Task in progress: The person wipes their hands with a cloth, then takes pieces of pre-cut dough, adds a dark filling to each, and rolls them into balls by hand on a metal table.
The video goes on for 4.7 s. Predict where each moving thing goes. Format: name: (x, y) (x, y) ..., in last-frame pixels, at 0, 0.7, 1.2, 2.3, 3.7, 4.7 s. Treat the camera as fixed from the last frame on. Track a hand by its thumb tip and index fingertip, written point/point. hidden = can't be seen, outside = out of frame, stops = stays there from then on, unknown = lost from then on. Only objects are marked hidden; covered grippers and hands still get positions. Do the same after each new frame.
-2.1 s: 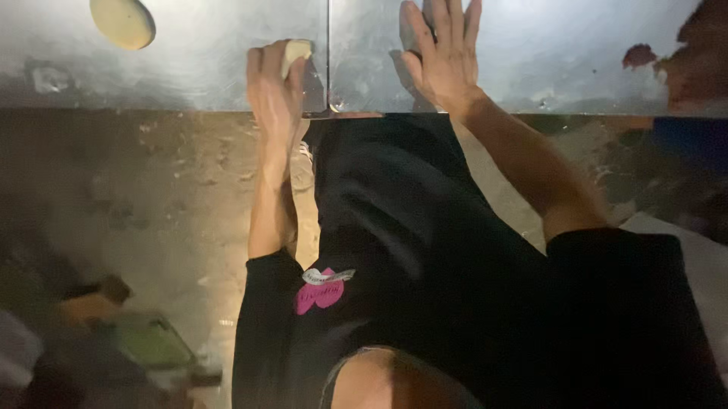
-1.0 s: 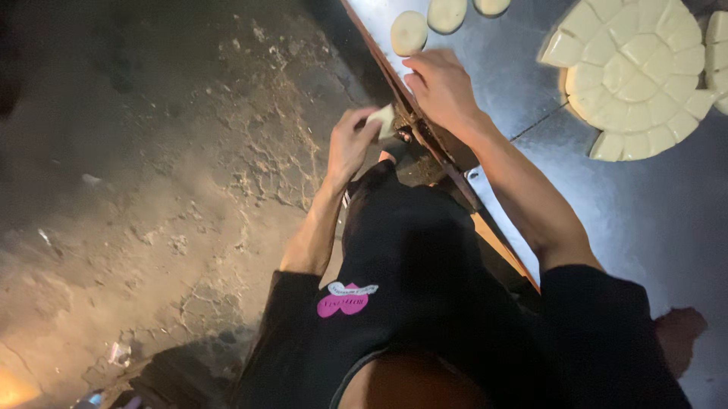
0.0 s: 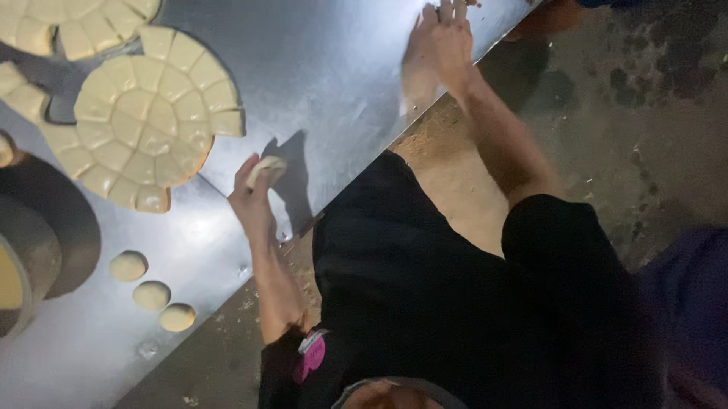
pale dough piece: (266, 172) (266, 147) (223, 192) (200, 213) (335, 170) (230, 211)
lump of dark filling: hidden (255, 142) (221, 200) hidden hidden hidden
left hand: (263, 172)/(259, 161) (265, 148)/(276, 137) (222, 200)/(210, 186) (156, 246)/(179, 203) unknown
right hand: (422, 39)/(425, 26) (277, 149)/(260, 143) (209, 191)/(202, 184) (196, 223)/(183, 219) (318, 158)/(301, 143) (225, 219)/(214, 207)

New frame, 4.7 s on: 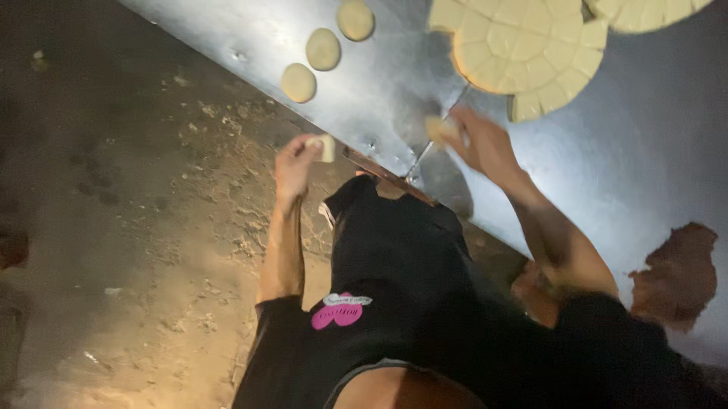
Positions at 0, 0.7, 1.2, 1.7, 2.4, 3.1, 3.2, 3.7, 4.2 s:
pale dough piece: (441, 131) outside stops
pale dough piece: (324, 148) (424, 96) (472, 112) (408, 100) (365, 96) (492, 128) (499, 135) (471, 145) (452, 117)
left hand: (320, 141)/(320, 134) (419, 84)/(424, 89) (545, 136)/(543, 134) (509, 133)/(510, 125) (439, 119)/(442, 113) (531, 138)/(539, 129) (540, 149)/(546, 135) (577, 165)/(582, 150) (488, 90)/(514, 114)
right hand: (446, 133)/(453, 118) (445, 90)/(443, 92) (535, 193)/(549, 175) unknown

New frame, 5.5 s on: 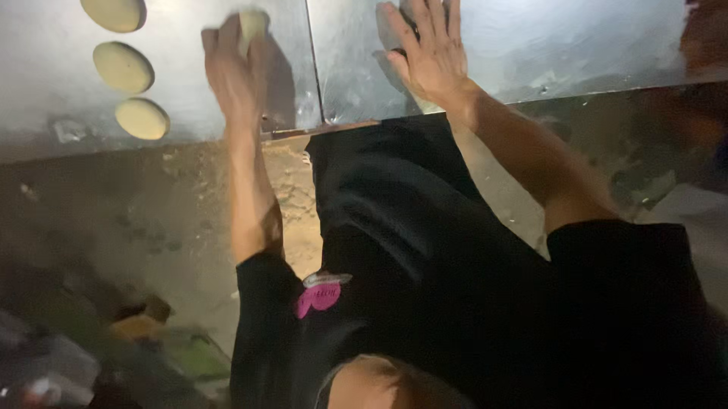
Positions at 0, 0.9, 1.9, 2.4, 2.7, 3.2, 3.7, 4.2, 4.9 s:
pale dough piece: hidden (349, 68) (106, 102) stops
pale dough piece: (253, 27) (295, 145) (395, 9) (370, 19) (333, 27) (403, 12) (321, 13) (378, 54) (308, 59)
lump of dark filling: hidden hidden hidden hidden hidden (424, 8) (333, 17) hidden hidden
left hand: (253, 41)/(237, 19) (287, 143)/(289, 137) (375, 32)/(379, 10) (381, 26)/(370, 3) (339, 23)/(340, 6) (385, 3)/outside (321, 17)/outside (355, 61)/(351, 18) (288, 23)/(320, 17)
right hand: (392, 62)/(394, 18) (354, 87)/(350, 66) (387, 88)/(394, 49) unknown

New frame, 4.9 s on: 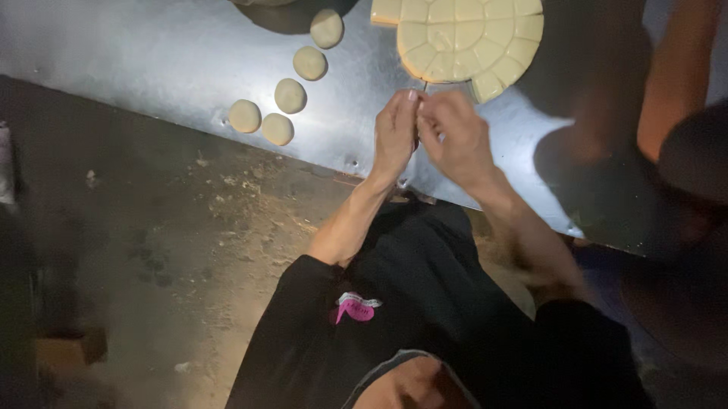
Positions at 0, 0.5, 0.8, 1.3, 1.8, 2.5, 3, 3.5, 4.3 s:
pale dough piece: (417, 114) (487, 193) (482, 196) (473, 203) (354, 128) (257, 71) stops
pale dough piece: hidden hidden hidden (369, 131) (288, 189) (377, 167) (464, 145) (468, 122) (471, 117)
left hand: (409, 97)/(426, 103) (418, 72)/(405, 72) unknown
right hand: (421, 125)/(420, 107) (491, 204)/(490, 196) (461, 160)/(475, 129) (457, 157)/(467, 128) (358, 135)/(354, 116) (335, 151)/(340, 153) (550, 150)/(568, 138) (687, 194)/(707, 179) (638, 138)/(642, 128)

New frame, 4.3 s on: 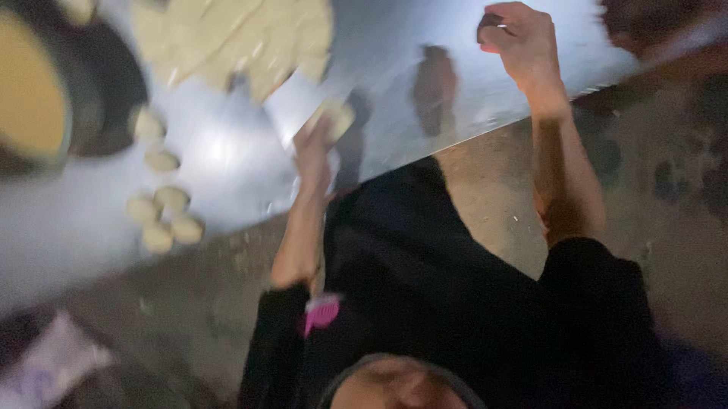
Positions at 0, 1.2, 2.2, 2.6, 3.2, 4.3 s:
pale dough piece: (331, 120) (276, 152) (250, 163) (358, 157) hidden (118, 183)
left hand: (323, 122)/(327, 116) (270, 163)/(255, 139) (220, 155)/(263, 141) (256, 196)/(258, 183) (246, 133)/(239, 128) (184, 250)/(182, 239)
right hand: (488, 35)/(486, 21) (286, 164)/(270, 162) (260, 203)/(231, 193) (370, 167)/(360, 164) (320, 157)/(301, 122) (161, 231)/(158, 223)

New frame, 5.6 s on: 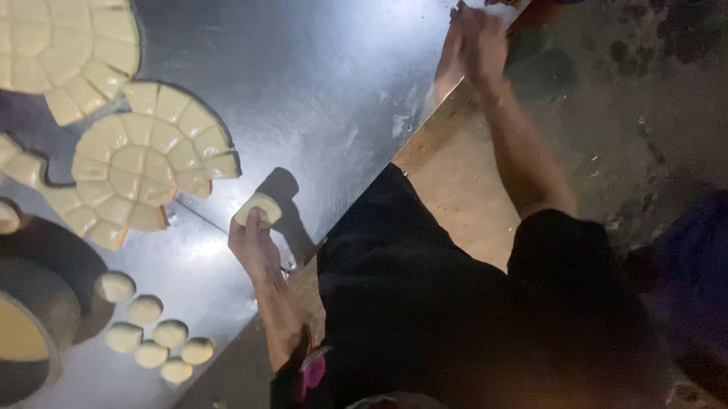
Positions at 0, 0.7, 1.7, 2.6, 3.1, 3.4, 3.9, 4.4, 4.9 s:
pale dough piece: (258, 210) (249, 241) (210, 254) (175, 331) (170, 333) (221, 274) (288, 236) (293, 234) (297, 232)
pale dough piece: hidden hidden hidden hidden hidden hidden hidden (153, 201) (220, 313)
lump of dark filling: (460, 10) hidden (221, 252) hidden hidden hidden hidden hidden hidden
left hand: (252, 212)/(251, 203) (240, 244)/(221, 233) (211, 246)/(207, 229) (143, 333)/(172, 309) (136, 338)/(157, 300) (196, 279)/(226, 248) (201, 307)/(201, 294) (152, 199)/(151, 209) (223, 318)/(212, 311)

